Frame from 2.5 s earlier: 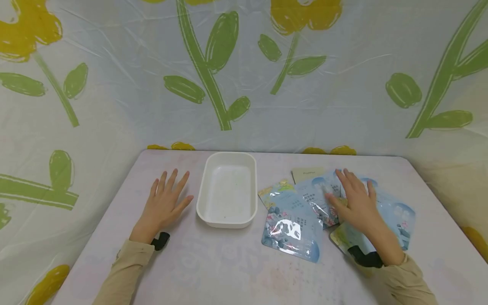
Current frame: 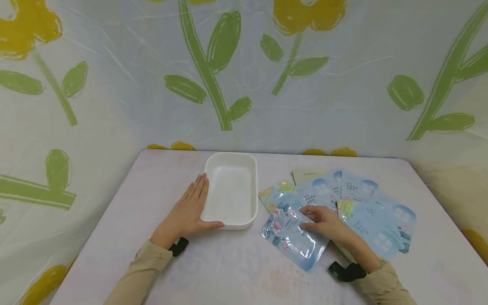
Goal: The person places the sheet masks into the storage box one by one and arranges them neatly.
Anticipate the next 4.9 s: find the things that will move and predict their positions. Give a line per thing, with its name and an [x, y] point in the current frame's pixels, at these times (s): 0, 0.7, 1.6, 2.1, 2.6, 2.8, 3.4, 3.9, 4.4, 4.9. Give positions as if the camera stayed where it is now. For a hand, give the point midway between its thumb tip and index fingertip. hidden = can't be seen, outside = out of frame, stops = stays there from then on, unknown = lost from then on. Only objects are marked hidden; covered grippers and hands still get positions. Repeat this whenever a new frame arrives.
blue sheet mask packet with pink flowers: [295, 236] [293, 226] [285, 191] [267, 181] [244, 184] [239, 185] [233, 181] [224, 182] [223, 187] [226, 190]
right hand: [305, 220] [304, 213] [303, 184] [287, 179] [265, 180] [259, 179] [248, 173] [240, 174] [241, 181] [241, 184]

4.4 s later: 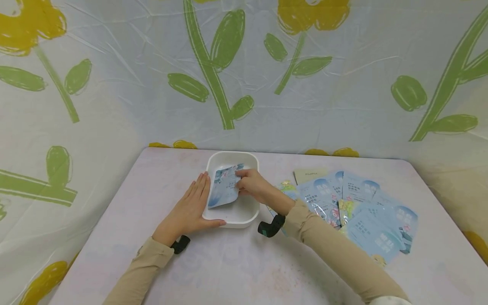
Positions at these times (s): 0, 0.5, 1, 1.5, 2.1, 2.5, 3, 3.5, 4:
blue sheet mask packet with pink flowers: [225, 186] [228, 189] [229, 190] [230, 192] stops
blue sheet mask packet with yellow flowers: [287, 193] [287, 193] [287, 193] [287, 193] [287, 193] [287, 193] [287, 193] [287, 193] [294, 210]
right hand: [243, 179] [243, 182] [241, 185] [241, 179] [270, 164] [294, 163] [301, 179] [297, 194] [294, 196]

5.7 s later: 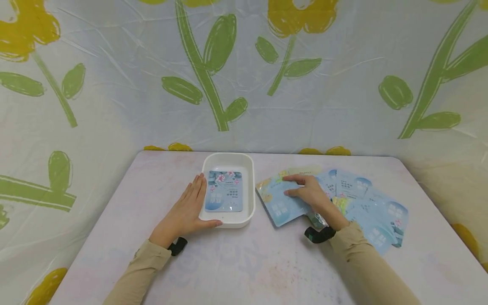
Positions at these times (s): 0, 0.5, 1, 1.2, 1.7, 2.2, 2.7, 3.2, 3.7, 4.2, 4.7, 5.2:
blue sheet mask packet with yellow flowers: [283, 199] [282, 183] [269, 172] [259, 169] [233, 176] [221, 184] [223, 186] [224, 188] stops
right hand: [293, 186] [294, 170] [282, 159] [273, 157] [248, 163] [236, 174] [234, 176] [233, 179] [237, 179] [236, 179] [242, 172] [269, 166]

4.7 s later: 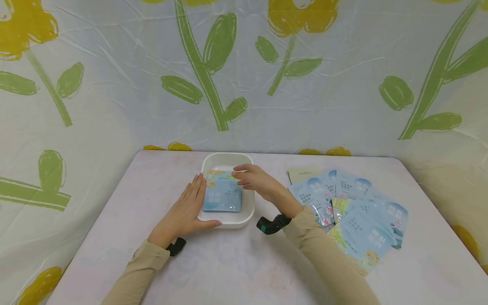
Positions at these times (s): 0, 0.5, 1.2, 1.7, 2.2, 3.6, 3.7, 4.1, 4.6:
blue sheet mask packet with pink flowers: [313, 201] [313, 201] [313, 201] [313, 201] [313, 200] [310, 188] [308, 186] [305, 184] [298, 179]
right hand: [241, 172] [269, 167] [313, 168] [327, 175] [322, 187] [328, 174] [328, 172] [325, 171] [316, 168]

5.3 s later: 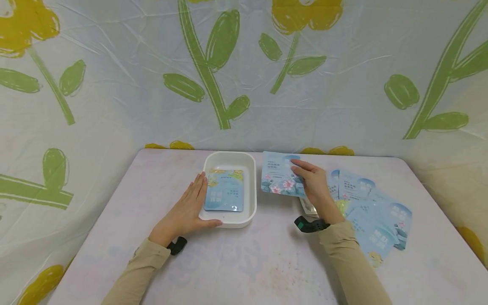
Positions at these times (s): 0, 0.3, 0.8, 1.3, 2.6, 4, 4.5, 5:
blue sheet mask packet with pink flowers: [283, 174] [274, 173] [253, 174] [235, 181] [223, 188] stops
right hand: [300, 163] [290, 163] [270, 164] [252, 170] [237, 176] [241, 174] [252, 169] [282, 174]

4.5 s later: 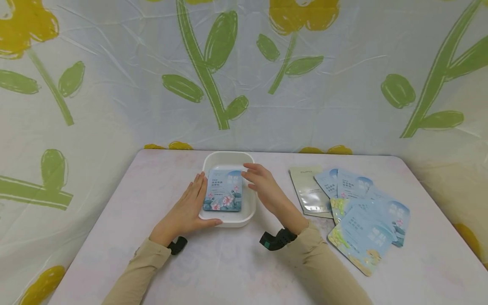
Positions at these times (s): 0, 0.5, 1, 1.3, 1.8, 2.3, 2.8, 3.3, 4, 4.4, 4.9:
blue sheet mask packet with yellow flowers: [361, 237] [361, 237] [361, 237] [361, 237] [361, 237] [361, 237] [358, 235] [356, 234] [359, 229] [358, 230] [353, 229]
right hand: [251, 169] [281, 173] [318, 178] [343, 181] [376, 194] [382, 224] [380, 228] [381, 227] [384, 215] [380, 218] [374, 218]

